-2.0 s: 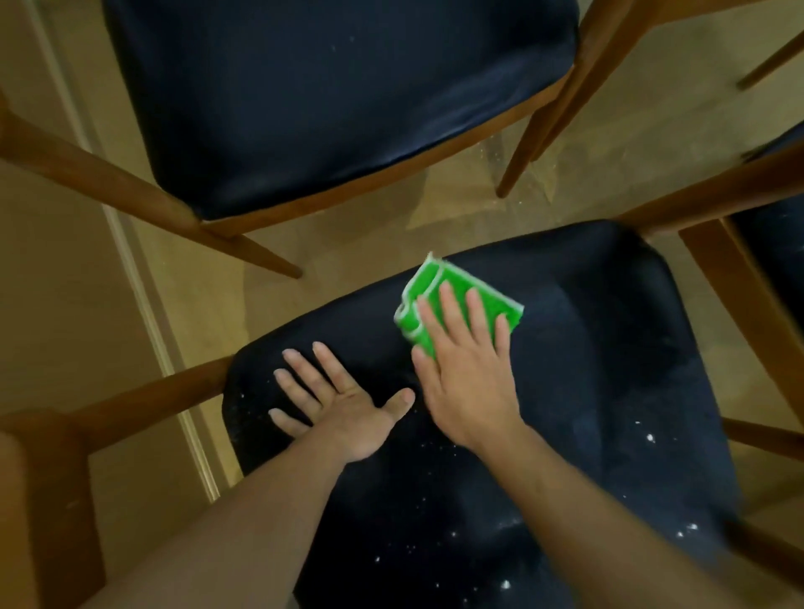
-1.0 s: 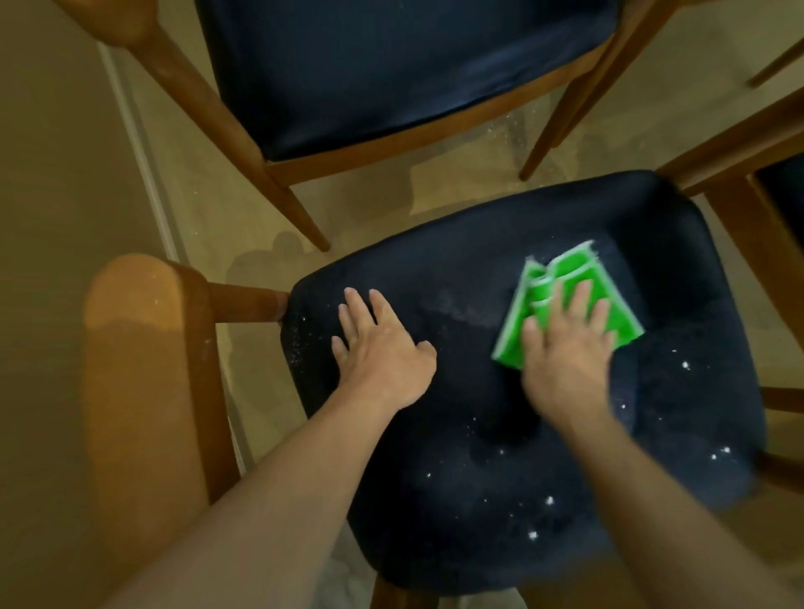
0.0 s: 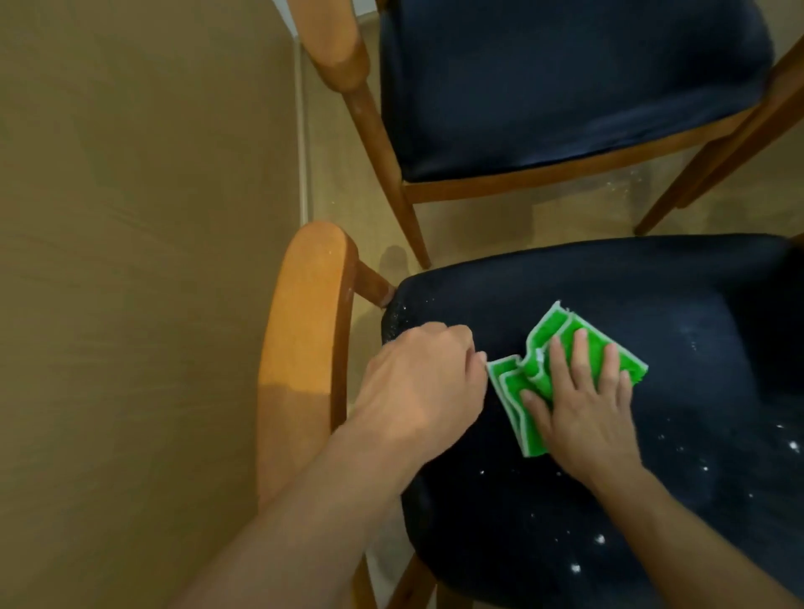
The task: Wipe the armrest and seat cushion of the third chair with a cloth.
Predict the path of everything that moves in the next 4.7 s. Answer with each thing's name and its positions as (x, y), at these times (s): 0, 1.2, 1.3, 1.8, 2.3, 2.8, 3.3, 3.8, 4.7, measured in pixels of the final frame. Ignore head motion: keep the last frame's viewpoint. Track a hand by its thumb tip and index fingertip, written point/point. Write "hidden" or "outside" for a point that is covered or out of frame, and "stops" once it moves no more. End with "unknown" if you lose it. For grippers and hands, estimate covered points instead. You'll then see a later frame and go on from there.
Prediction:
green cloth with white trim: (559, 374) (313, 222) (352, 205) (389, 293) (424, 297) (440, 286) (421, 379) (437, 475) (484, 456)
left hand: (488, 335)/(476, 354) (299, 302)/(283, 274) (298, 303)/(278, 273) (310, 304)/(280, 279) (309, 298)/(281, 274) (310, 300)/(280, 276) (308, 298)/(277, 276) (306, 298)/(279, 277) (308, 300)/(273, 274)
right hand: (530, 388)/(562, 337) (307, 244)/(295, 225) (352, 190)/(333, 198) (379, 293)/(374, 301) (387, 326)/(396, 290) (397, 307)/(424, 272) (419, 413)/(393, 363) (419, 527)/(405, 466) (481, 484)/(474, 432)

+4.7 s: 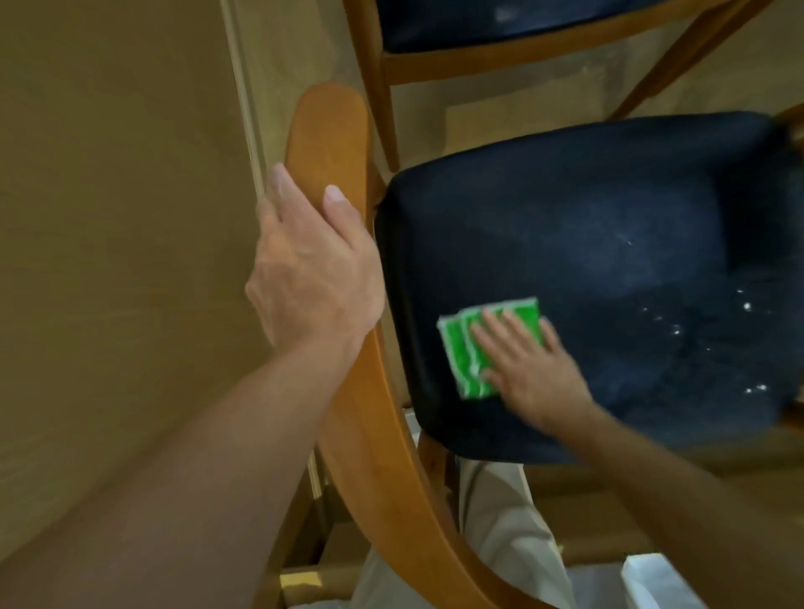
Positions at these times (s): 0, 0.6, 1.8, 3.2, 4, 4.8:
green cloth with white trim: (487, 344) (458, 406) (666, 286) (700, 407) (701, 396) (766, 362)
left hand: (330, 181)/(272, 155) (327, 184)/(273, 154) (489, 338)/(471, 255) (484, 348)/(483, 232) (488, 347)/(487, 233) (493, 344)/(486, 233)
right hand: (486, 368)/(476, 324) (466, 463)/(438, 406) (645, 307)/(671, 264) (696, 387)/(734, 425) (691, 373)/(741, 405) (757, 337)/outside

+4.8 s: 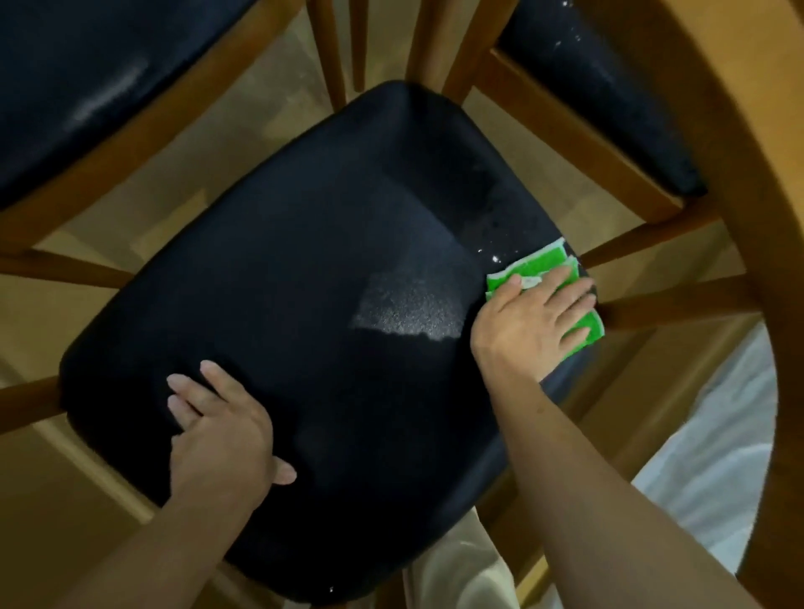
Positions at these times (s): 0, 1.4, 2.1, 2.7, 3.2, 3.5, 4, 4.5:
green cloth with white trim: (546, 295) (404, 184) (261, 245) (218, 365) (212, 263) (161, 349) (111, 336) (384, 258)
left hand: (305, 457)/(195, 363) (379, 371)/(230, 286) (375, 373)/(238, 301) (136, 354)/(132, 332) (58, 357)/(117, 367) (24, 346)/(107, 368) (73, 341)/(114, 356) (168, 358)/(199, 397)
right hand: (522, 281)/(574, 272) (379, 204)/(398, 153) (247, 276)/(215, 226) (213, 413)/(177, 349) (180, 287)/(172, 227) (179, 385)/(114, 336) (115, 366)/(75, 324) (378, 292)/(375, 241)

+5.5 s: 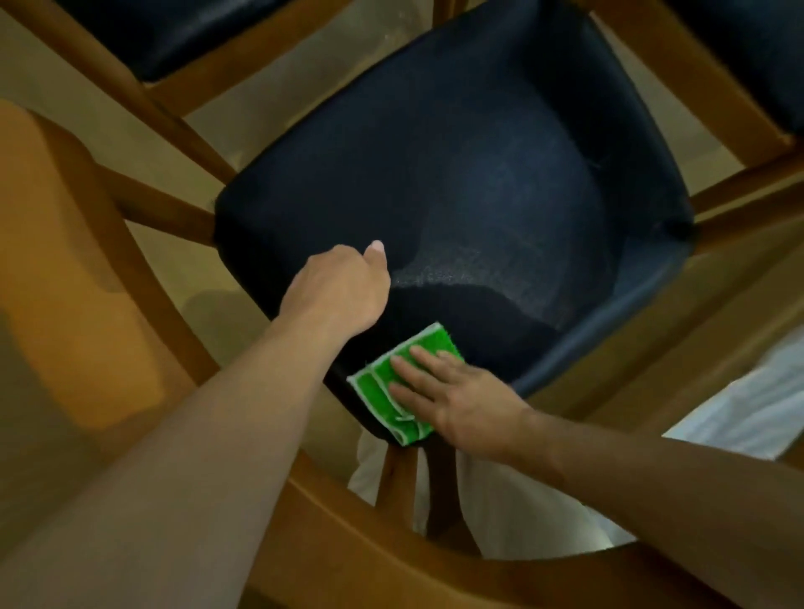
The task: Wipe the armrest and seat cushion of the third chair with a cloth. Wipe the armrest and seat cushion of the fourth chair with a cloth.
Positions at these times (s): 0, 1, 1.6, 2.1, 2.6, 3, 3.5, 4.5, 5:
green cloth with white trim: (404, 382) (532, 372) (659, 313) hidden hidden hidden outside outside outside
left hand: (374, 237)/(359, 279) (433, 298)/(418, 339) (617, 249)/(607, 283) outside unknown
right hand: (427, 410)/(383, 365) (530, 353)/(517, 340) (665, 353)/(664, 298) unknown

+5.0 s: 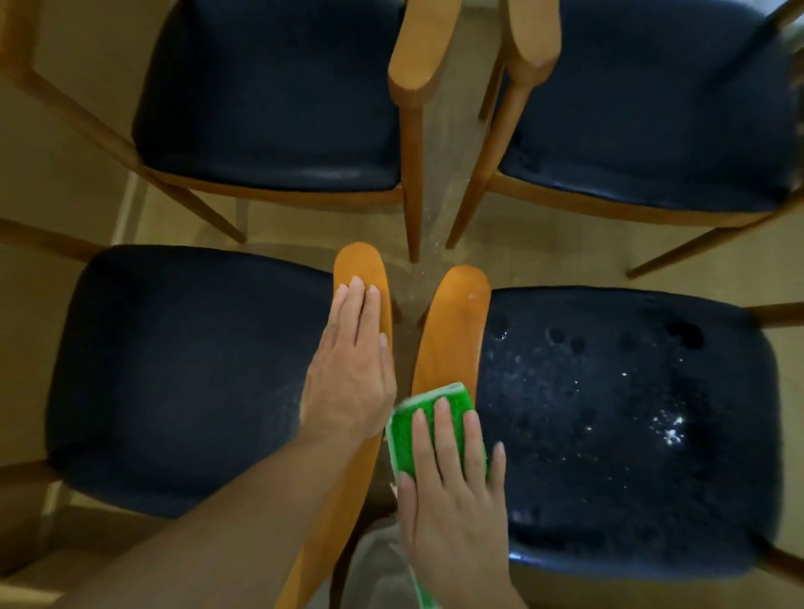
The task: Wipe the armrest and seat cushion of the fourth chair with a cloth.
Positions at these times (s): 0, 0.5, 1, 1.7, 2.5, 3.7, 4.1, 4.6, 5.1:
green cloth with white trim: (436, 471) (448, 338) (444, 393) (461, 550) outside outside outside outside outside
left hand: (380, 332)/(366, 290) (381, 334)/(367, 290) (381, 334)/(368, 291) (382, 332)/(370, 287) (382, 330)/(371, 285) (524, 559)/(517, 542) (524, 560)/(502, 553) (532, 572)/(498, 563) (513, 556)/(503, 581)
right hand: (406, 472)/(419, 417) (419, 324)/(441, 280) (424, 373)/(450, 329) (463, 516)/(465, 481) outside outside outside outside outside

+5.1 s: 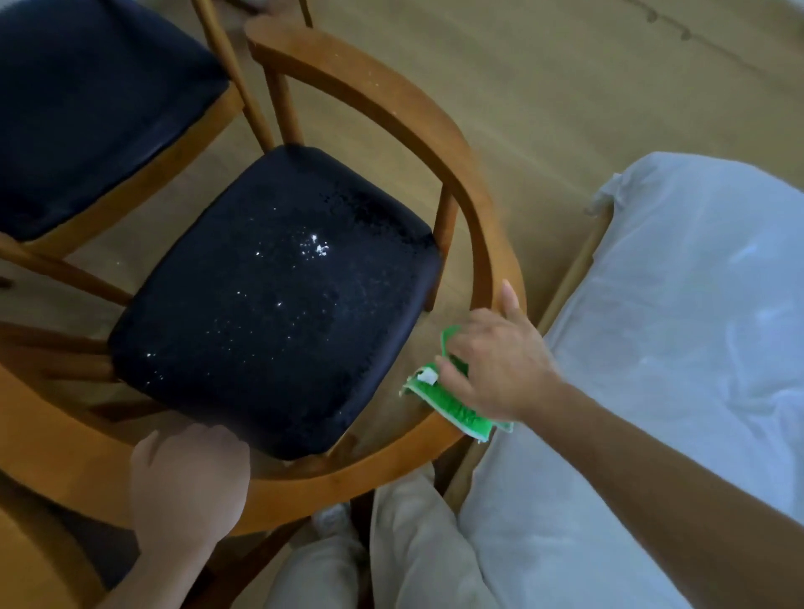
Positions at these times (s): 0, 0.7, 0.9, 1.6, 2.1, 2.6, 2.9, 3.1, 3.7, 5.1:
green cloth with white trim: (455, 392) (489, 324) (489, 268) (509, 271) (436, 145) (439, 143) (411, 123) (355, 87) (384, 101) (265, 225)
left hand: (224, 439)/(239, 459) (429, 343)/(441, 369) (493, 288)/(495, 295) (511, 273)/(487, 296) (465, 191)/(473, 202) (464, 202)/(454, 201) (479, 189)/(436, 189) (458, 149)/(421, 154) (452, 149)/(416, 166) (255, 369)/(201, 408)
right hand: (434, 350)/(456, 375) (469, 313)/(512, 293) (485, 244)/(486, 256) (504, 270)/(473, 287) (433, 126)/(430, 135) (431, 150)/(439, 145) (393, 109)/(384, 88) (338, 68)/(327, 41) (371, 102)/(355, 90) (257, 212)/(244, 203)

